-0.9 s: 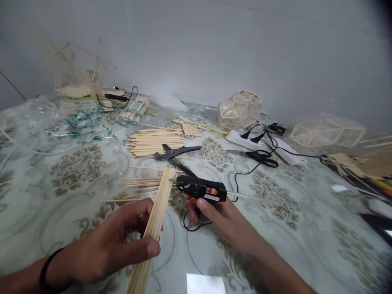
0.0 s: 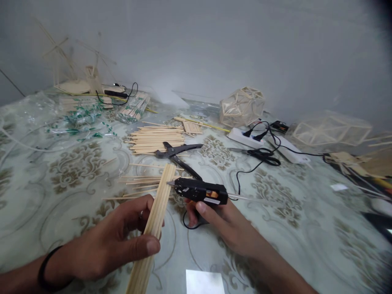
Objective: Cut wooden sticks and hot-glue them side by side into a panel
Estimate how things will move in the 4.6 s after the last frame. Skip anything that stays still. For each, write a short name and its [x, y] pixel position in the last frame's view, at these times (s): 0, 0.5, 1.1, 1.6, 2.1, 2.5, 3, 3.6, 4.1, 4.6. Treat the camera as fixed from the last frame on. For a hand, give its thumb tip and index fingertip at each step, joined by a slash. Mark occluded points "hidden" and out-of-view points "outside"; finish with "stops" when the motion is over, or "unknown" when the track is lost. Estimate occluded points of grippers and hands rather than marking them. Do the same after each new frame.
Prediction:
black hot glue gun: [201, 192] [200, 194] [199, 196] [198, 198] [198, 200] [197, 201] [196, 201] [197, 202] [196, 205] [196, 205]
left hand: [162, 243]/[171, 231] [164, 239]/[173, 231] [164, 238]/[160, 236] [161, 240]/[164, 230] [158, 240]/[162, 230] [161, 237]/[164, 229] [161, 236]/[162, 230] [162, 237]/[167, 229] [160, 237]/[163, 229] [161, 234]/[170, 220]
right hand: [196, 201]/[193, 221] [195, 202]/[193, 223] [193, 205]/[191, 228] [193, 208]/[191, 229] [191, 209]/[191, 229] [192, 211]/[193, 231] [192, 210]/[193, 230] [192, 213]/[193, 233] stops

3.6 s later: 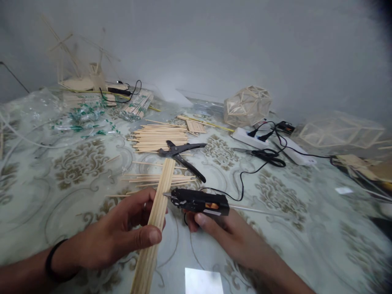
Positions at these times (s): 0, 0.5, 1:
left hand: [166, 236]/[170, 228] [164, 236]/[167, 228] [165, 233]/[174, 219]

